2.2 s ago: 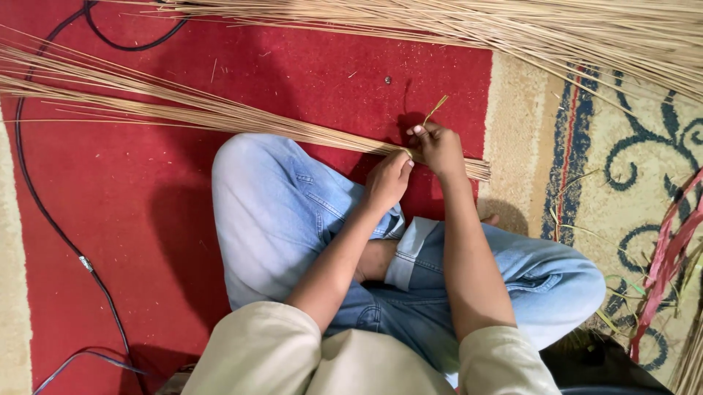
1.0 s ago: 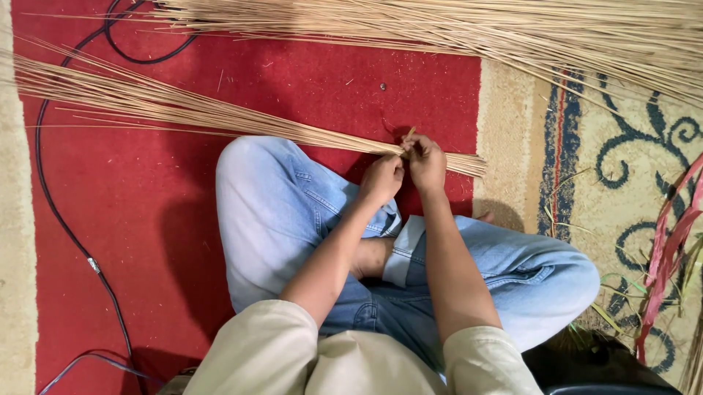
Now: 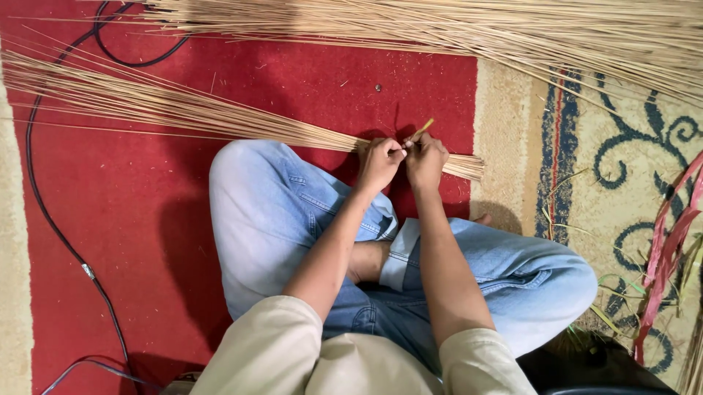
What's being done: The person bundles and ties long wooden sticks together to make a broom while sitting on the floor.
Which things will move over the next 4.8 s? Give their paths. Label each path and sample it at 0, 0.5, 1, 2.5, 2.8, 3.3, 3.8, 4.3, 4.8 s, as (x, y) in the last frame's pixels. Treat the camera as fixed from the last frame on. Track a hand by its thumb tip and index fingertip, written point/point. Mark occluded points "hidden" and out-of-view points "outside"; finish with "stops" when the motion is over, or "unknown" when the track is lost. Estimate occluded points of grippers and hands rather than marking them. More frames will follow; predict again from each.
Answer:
right hand: (409, 143)/(410, 145) (407, 147)/(401, 144) (408, 148)/(404, 145) (400, 158)/(400, 148) (404, 144)/(404, 143) (406, 146)/(406, 143) (406, 157)/(409, 152) (409, 153)/(407, 149) (406, 151)/(407, 138)

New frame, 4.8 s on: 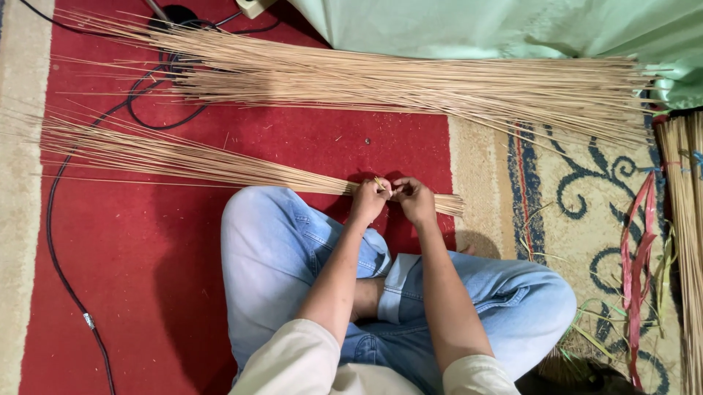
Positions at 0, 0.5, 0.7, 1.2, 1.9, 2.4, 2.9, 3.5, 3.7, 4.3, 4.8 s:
left hand: (389, 192)/(391, 193) (380, 193)/(381, 191) (378, 195)/(379, 192) (378, 193)/(374, 191) (371, 202)/(371, 205) (374, 226)/(376, 216) (374, 203)/(364, 206) (373, 195)/(369, 198) (372, 195)/(368, 197) (375, 213)/(372, 207) (375, 210)/(377, 208)

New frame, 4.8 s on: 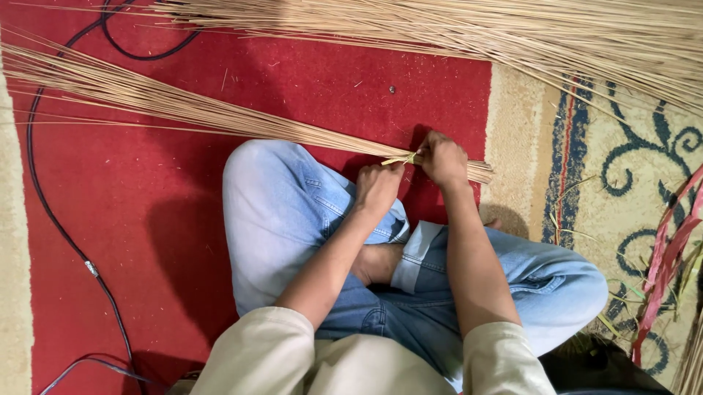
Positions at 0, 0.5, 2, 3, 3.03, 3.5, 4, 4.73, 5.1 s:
left hand: (393, 174)/(396, 173) (404, 183)/(398, 180) (410, 181)/(411, 183) (409, 179)/(411, 179) (409, 179)/(411, 179) (406, 176)/(406, 182) (407, 177)/(406, 182) (404, 178)/(403, 182) (402, 174)/(400, 182)
right hand: (421, 152)/(424, 151) (420, 151)/(424, 150) (409, 157)/(410, 154) stops

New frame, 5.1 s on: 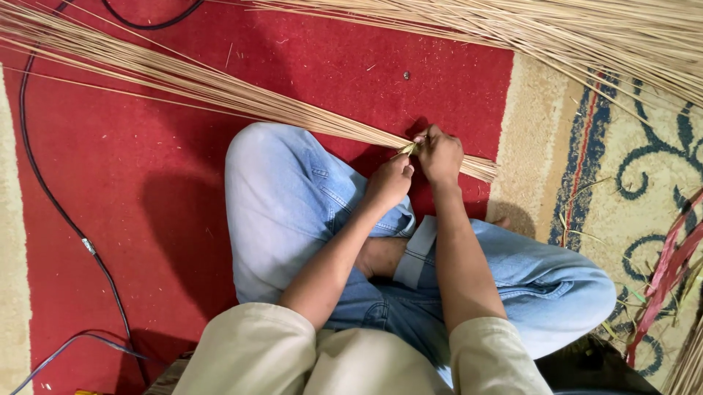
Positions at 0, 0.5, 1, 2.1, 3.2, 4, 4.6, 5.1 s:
small bundle of thin broom sticks: (250, 102) (251, 103) (254, 104) (256, 104) (289, 174) (314, 198) (308, 195) (309, 202)
yellow-green tying strip: (410, 148) (409, 149) (409, 151) (413, 153) (466, 194) (473, 205) (468, 205) (476, 204)
left hand: (411, 165)/(408, 172) (410, 165)/(409, 173) (408, 165)/(409, 172) (396, 135)/(385, 142) (404, 193)/(393, 180) (466, 211)/(451, 191) (465, 211)/(457, 193) (477, 215)/(469, 192)
right hand: (419, 137)/(421, 139) (415, 138)/(419, 138) (415, 137)/(419, 139) (432, 149)/(434, 127) (664, 197)/(603, 158) (696, 216)/(622, 162) (664, 192)/(593, 151) (601, 173)/(599, 155)

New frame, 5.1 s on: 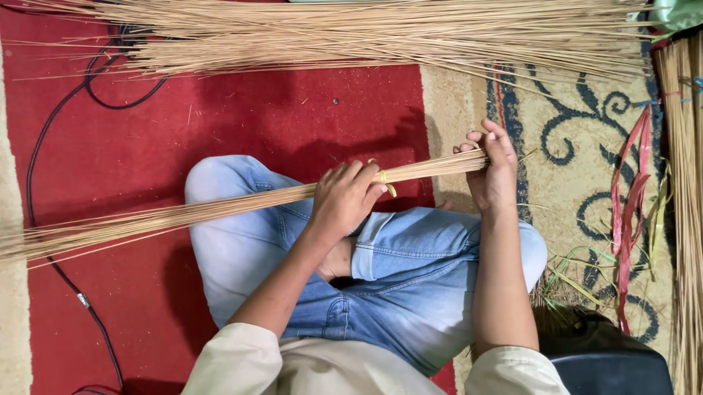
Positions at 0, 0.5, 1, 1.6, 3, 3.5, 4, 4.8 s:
yellow-green tying strip: (383, 179) (382, 188) (377, 191) (377, 188) (371, 200) (369, 200) (372, 180) (371, 183)
left hand: (385, 187)/(376, 170) (384, 197)/(380, 179) (384, 196)/(375, 182) (380, 188)/(373, 186) (374, 205)/(365, 202) (376, 200)/(372, 200) (376, 186)/(371, 175) (376, 191)/(362, 185)
right hand: (491, 135)/(485, 122) (541, 139)/(488, 114) (516, 142)/(451, 131) (500, 148)/(474, 127) (496, 140)/(442, 143) (495, 142)/(432, 145) (457, 155)/(456, 138) (450, 144)/(442, 167)

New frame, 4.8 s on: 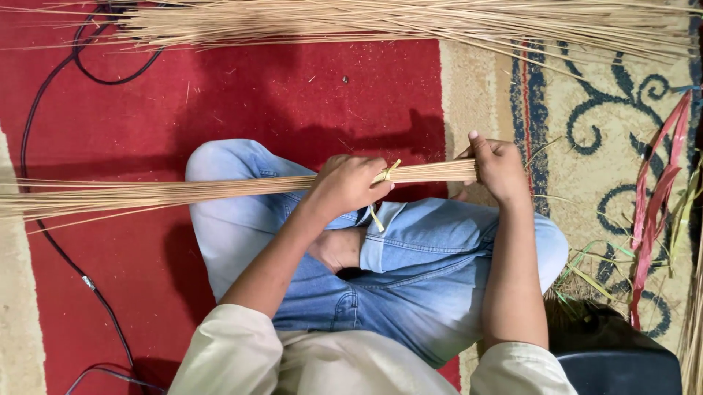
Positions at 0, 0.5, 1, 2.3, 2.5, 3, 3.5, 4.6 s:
small bundle of thin broom sticks: (242, 188) (242, 186) (237, 136) (228, 128) (227, 127) (231, 127) stops
yellow-green tying strip: (386, 176) (391, 171) (398, 149) (390, 153) stops
left hand: (391, 184)/(375, 176) (396, 184)/(385, 166) (356, 154)/(352, 141) (385, 169)/(376, 155) (386, 162)/(384, 155) (383, 159)/(382, 154) (384, 160)/(380, 150) (380, 151)/(376, 152)
right hand: (471, 133)/(461, 158) (470, 133)/(461, 158) (471, 130)/(478, 135) (409, 164)/(415, 157) (405, 167)/(413, 157) (396, 155)/(399, 144) (398, 139)/(395, 136) (400, 134)/(399, 135)

